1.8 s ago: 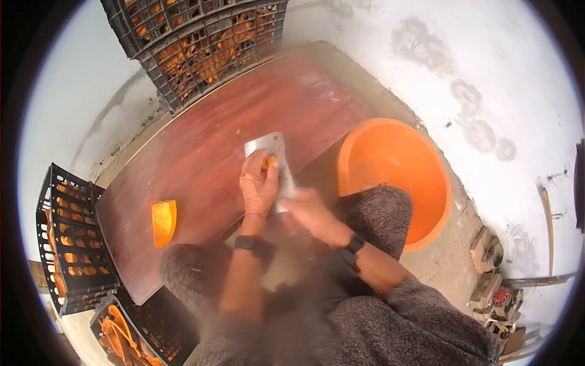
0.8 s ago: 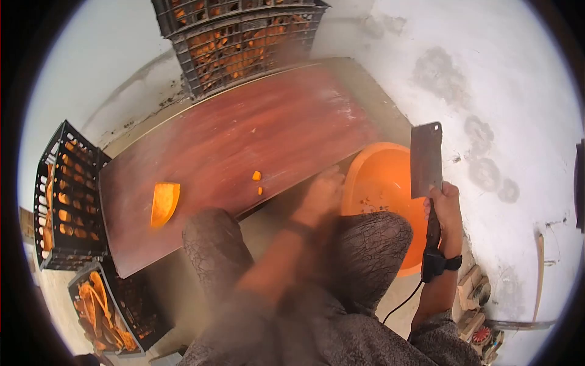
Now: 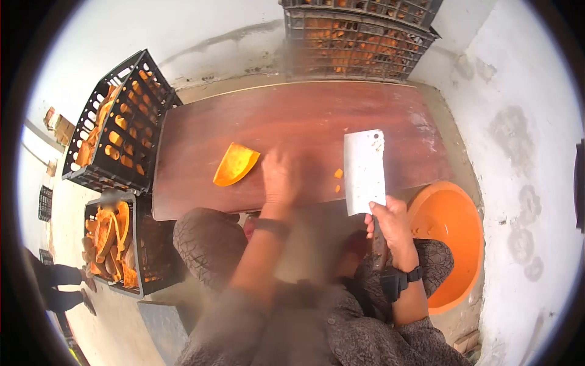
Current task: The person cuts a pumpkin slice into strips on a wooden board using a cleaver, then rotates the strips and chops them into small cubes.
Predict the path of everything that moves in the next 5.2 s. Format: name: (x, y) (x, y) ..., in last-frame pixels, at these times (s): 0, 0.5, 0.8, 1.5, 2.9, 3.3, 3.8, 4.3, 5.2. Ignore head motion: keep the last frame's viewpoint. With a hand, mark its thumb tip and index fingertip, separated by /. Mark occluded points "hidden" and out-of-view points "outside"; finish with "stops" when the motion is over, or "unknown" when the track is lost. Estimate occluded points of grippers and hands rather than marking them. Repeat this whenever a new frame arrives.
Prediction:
steel cleaver: (366, 176) (333, 179) (345, 173) (336, 170) (290, 162) (294, 160) (287, 159) (282, 159) (287, 156)
orange pumpkin slice: (236, 164) (238, 162) (245, 164) (275, 171) (284, 171) stops
left hand: (293, 163)/(291, 147) (221, 170)/(216, 164) (237, 175)/(229, 169) (267, 177)/(260, 177) (274, 183)/(258, 170) (274, 180)/(265, 164) (277, 182)/(272, 173) (277, 181)/(272, 173) (271, 175)/(270, 169)
right hand: (373, 203)/(368, 206) (342, 204)/(342, 207) (353, 199)/(352, 202) (343, 201)/(348, 199) (315, 193)/(324, 192) (315, 183)/(328, 184) (309, 183)/(319, 180) (305, 181)/(314, 179) (309, 176)/(319, 175)

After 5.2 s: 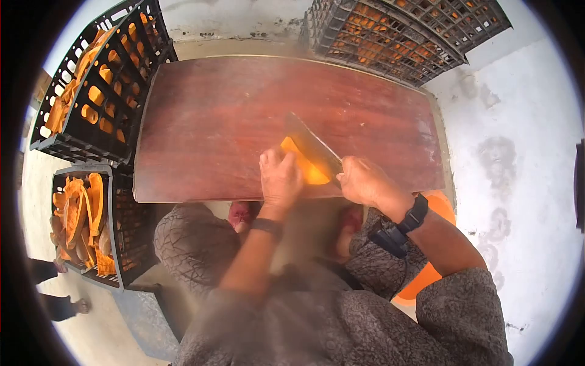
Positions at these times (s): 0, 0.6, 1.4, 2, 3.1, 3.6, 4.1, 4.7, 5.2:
steel cleaver: (316, 148) (309, 143) (310, 148) (315, 151) (323, 159) (343, 159) (325, 165) (323, 165) (318, 159)
right hand: (340, 175)/(347, 175) (329, 173)/(335, 171) (331, 180)/(336, 178) (336, 183)/(341, 182) (342, 193)/(349, 191) (358, 193)/(366, 192) (348, 201)/(357, 201) (347, 199)/(355, 199) (345, 191)/(352, 189)

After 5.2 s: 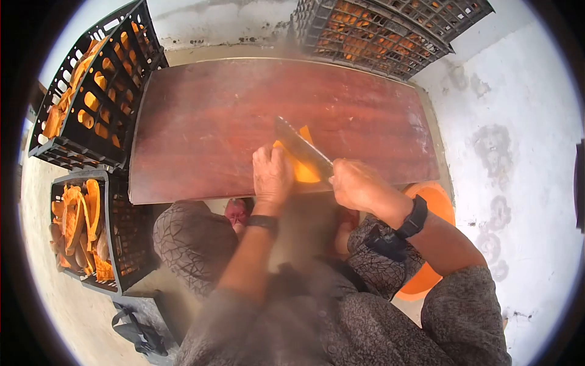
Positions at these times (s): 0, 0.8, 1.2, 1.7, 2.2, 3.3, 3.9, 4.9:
steel cleaver: (305, 151) (309, 154) (294, 141) (311, 161) (314, 165) (309, 157) (304, 157) (306, 165)
right hand: (334, 181)/(341, 179) (338, 185)/(343, 183) (318, 174)/(323, 171) (335, 195)/(343, 192) (338, 201)/(344, 201) (337, 195)/(340, 193) (329, 190)/(336, 188) (330, 201)/(336, 199)

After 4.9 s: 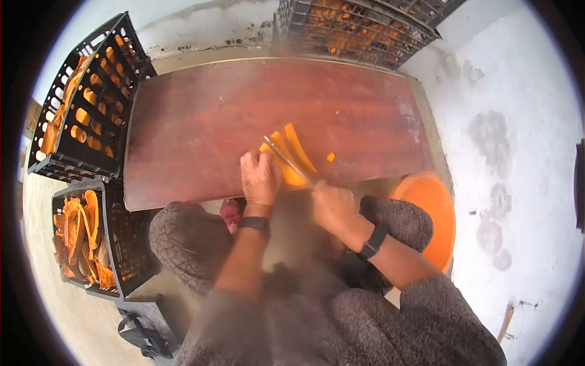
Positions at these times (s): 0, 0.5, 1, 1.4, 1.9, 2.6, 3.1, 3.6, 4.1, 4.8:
steel cleaver: (290, 163) (300, 158) (299, 159) (294, 161) (295, 159) (282, 148) (293, 154) (292, 163) (282, 153) (298, 163)
right hand: (316, 197)/(322, 195) (323, 191)/(330, 188) (325, 195)/(334, 194) (321, 196)/(331, 195) (322, 194)/(331, 191) (306, 182)/(314, 178) (319, 190)/(328, 188) (316, 199)/(324, 197) (308, 188)/(313, 186) (326, 204)/(331, 201)

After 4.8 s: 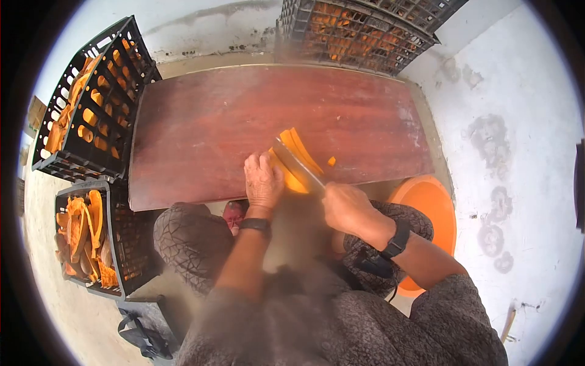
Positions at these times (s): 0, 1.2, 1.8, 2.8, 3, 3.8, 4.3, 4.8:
steel cleaver: (300, 166) (289, 158) (290, 157) (286, 155) (279, 153) (291, 152) (290, 164) (291, 164)
right hand: (327, 205)/(332, 202) (311, 191)/(318, 189) (314, 190)/(318, 186) (313, 191)/(313, 187) (306, 188)/(307, 185) (317, 182)/(323, 183) (315, 197)/(324, 196) (319, 200)/(325, 197)

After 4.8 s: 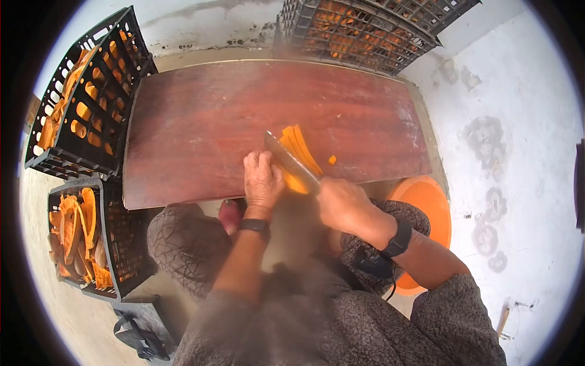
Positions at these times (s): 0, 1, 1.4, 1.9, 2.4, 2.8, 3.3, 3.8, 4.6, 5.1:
steel cleaver: (293, 163) (293, 167) (293, 166) (276, 151) (295, 165) (287, 159) (281, 154) (295, 171) (293, 172) (291, 158)
right hand: (322, 201)/(328, 197) (316, 201)/(325, 197) (315, 200)/(323, 199) (305, 189)/(306, 185) (324, 201)/(328, 197) (313, 193)/(319, 190) (309, 188)/(310, 185) (320, 204)/(328, 203) (321, 207)/(324, 203) (317, 191)/(320, 188)

